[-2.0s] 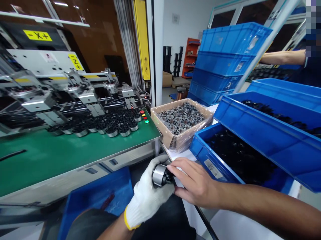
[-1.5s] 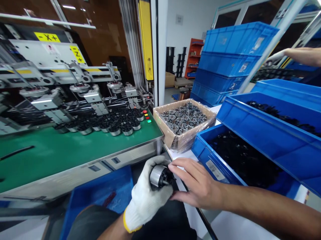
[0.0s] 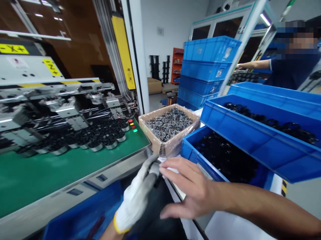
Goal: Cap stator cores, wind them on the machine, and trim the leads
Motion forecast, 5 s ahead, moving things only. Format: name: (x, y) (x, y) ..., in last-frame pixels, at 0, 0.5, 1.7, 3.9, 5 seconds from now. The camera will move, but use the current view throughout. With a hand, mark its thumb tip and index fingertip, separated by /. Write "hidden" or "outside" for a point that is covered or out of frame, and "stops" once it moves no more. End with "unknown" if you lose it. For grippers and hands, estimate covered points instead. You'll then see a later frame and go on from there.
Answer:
steel stator core with black caps: (154, 171) (163, 161) (161, 180) hidden hidden
left hand: (159, 173)/(160, 159) (179, 178)/(169, 156) (167, 195)/(159, 162) unknown
right hand: (158, 218)/(160, 174) (174, 179)/(167, 157) (168, 184)/(162, 167) (207, 157)/(197, 155) (169, 175)/(160, 176)

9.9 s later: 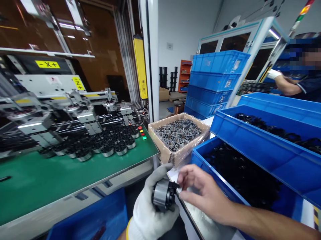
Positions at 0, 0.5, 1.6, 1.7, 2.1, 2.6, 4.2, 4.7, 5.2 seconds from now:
steel stator core: (161, 194) (168, 193) (187, 177) (189, 176) (178, 185) (179, 191) hidden hidden hidden
black plastic stator cap: hidden hidden hidden hidden (178, 175) (180, 182) hidden hidden hidden
left hand: (174, 201)/(165, 171) (168, 211)/(172, 174) unknown
right hand: (181, 190)/(179, 179) (183, 192)/(180, 190) (200, 174)/(193, 170) (200, 173)/(192, 164) (184, 189)/(185, 174) (191, 194)/(186, 179) (216, 163)/(209, 159) (219, 172)/(215, 174) (212, 163)/(208, 165)

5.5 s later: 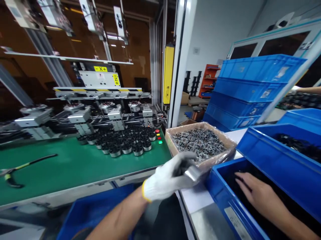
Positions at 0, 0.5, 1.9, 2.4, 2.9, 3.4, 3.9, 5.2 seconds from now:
steel stator core: (191, 173) (166, 216) hidden (181, 202) (179, 205) (173, 214) (176, 216) (210, 207)
black plastic stator cap: hidden (172, 232) hidden (179, 208) hidden hidden hidden hidden
black plastic stator cap: hidden hidden hidden hidden (261, 178) (185, 219) (187, 222) hidden
left hand: (196, 173)/(195, 157) outside/(173, 184) unknown
right hand: (236, 179)/(230, 173) (188, 222)/(179, 223) unknown

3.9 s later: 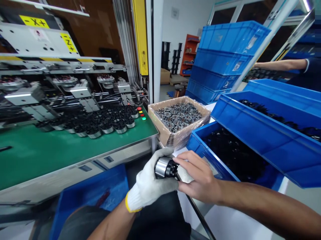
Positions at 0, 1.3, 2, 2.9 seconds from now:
steel stator core: (162, 167) (189, 156) (181, 174) (175, 167)
black plastic stator cap: hidden hidden (182, 164) (174, 159)
left hand: (173, 182)/(168, 153) (197, 162)/(194, 151) (191, 194)/(188, 158) (175, 177)/(173, 153)
right hand: (173, 176)/(172, 161) (194, 151)/(191, 138) (181, 173)/(177, 162) (181, 170)/(180, 160)

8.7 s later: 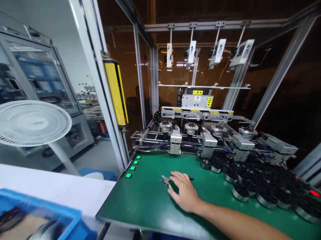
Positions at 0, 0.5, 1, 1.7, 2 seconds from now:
pliers with yellow and black handles: (171, 183) (171, 183) (185, 192) (191, 115) (175, 104)
right hand: (170, 190)/(168, 178) (169, 200)/(166, 181) (194, 214)/(185, 191) (194, 117)/(189, 126) (175, 106)/(174, 110)

